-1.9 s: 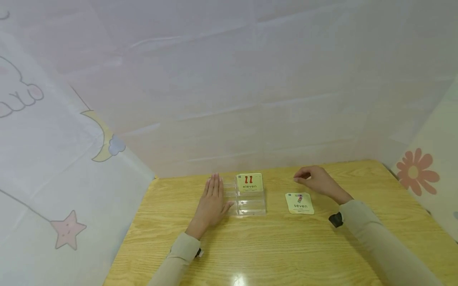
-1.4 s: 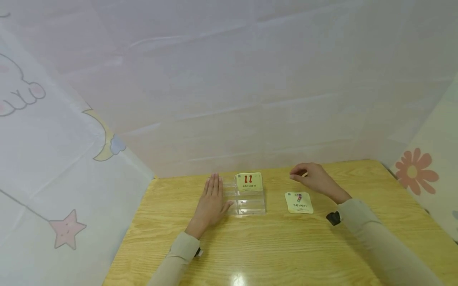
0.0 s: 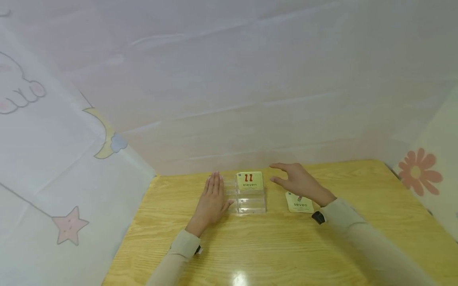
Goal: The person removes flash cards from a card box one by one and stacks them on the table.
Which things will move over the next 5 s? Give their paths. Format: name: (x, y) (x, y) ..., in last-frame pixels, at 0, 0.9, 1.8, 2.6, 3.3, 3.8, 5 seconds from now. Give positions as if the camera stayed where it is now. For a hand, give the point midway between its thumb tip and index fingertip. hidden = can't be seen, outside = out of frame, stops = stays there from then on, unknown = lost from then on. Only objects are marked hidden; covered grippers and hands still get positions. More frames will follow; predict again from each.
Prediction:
right hand: (275, 173) (266, 180) (260, 182) stops

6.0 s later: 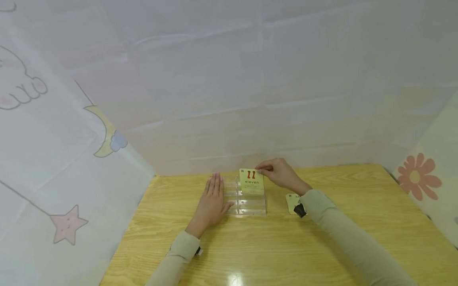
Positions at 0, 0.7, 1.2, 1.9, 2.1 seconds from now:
yellow number eleven flash card: (251, 179) (253, 176) (256, 179) (268, 184) (273, 185)
right hand: (261, 172) (266, 169) (269, 170) (283, 174) (287, 175)

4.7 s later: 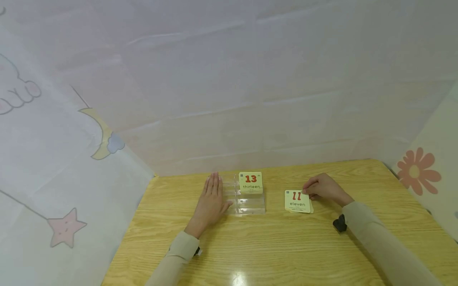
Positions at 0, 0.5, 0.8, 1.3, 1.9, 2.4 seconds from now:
right hand: (307, 192) (309, 190) (309, 185) (301, 180) (294, 176) (285, 174)

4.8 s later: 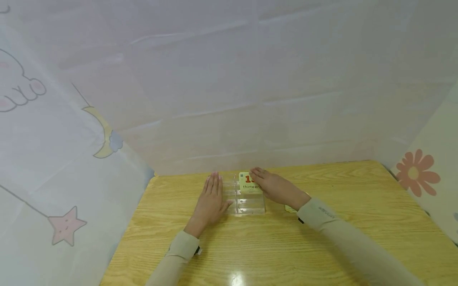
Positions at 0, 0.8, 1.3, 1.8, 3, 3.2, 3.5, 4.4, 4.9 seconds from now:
yellow number thirteen flash card: (250, 183) (251, 183) (250, 183) (250, 184) (251, 185) (251, 184) (251, 180) (257, 178) (266, 178)
right hand: (260, 180) (259, 178) (259, 179) (259, 180) (260, 179) (260, 177) (261, 173) (271, 169) (280, 168)

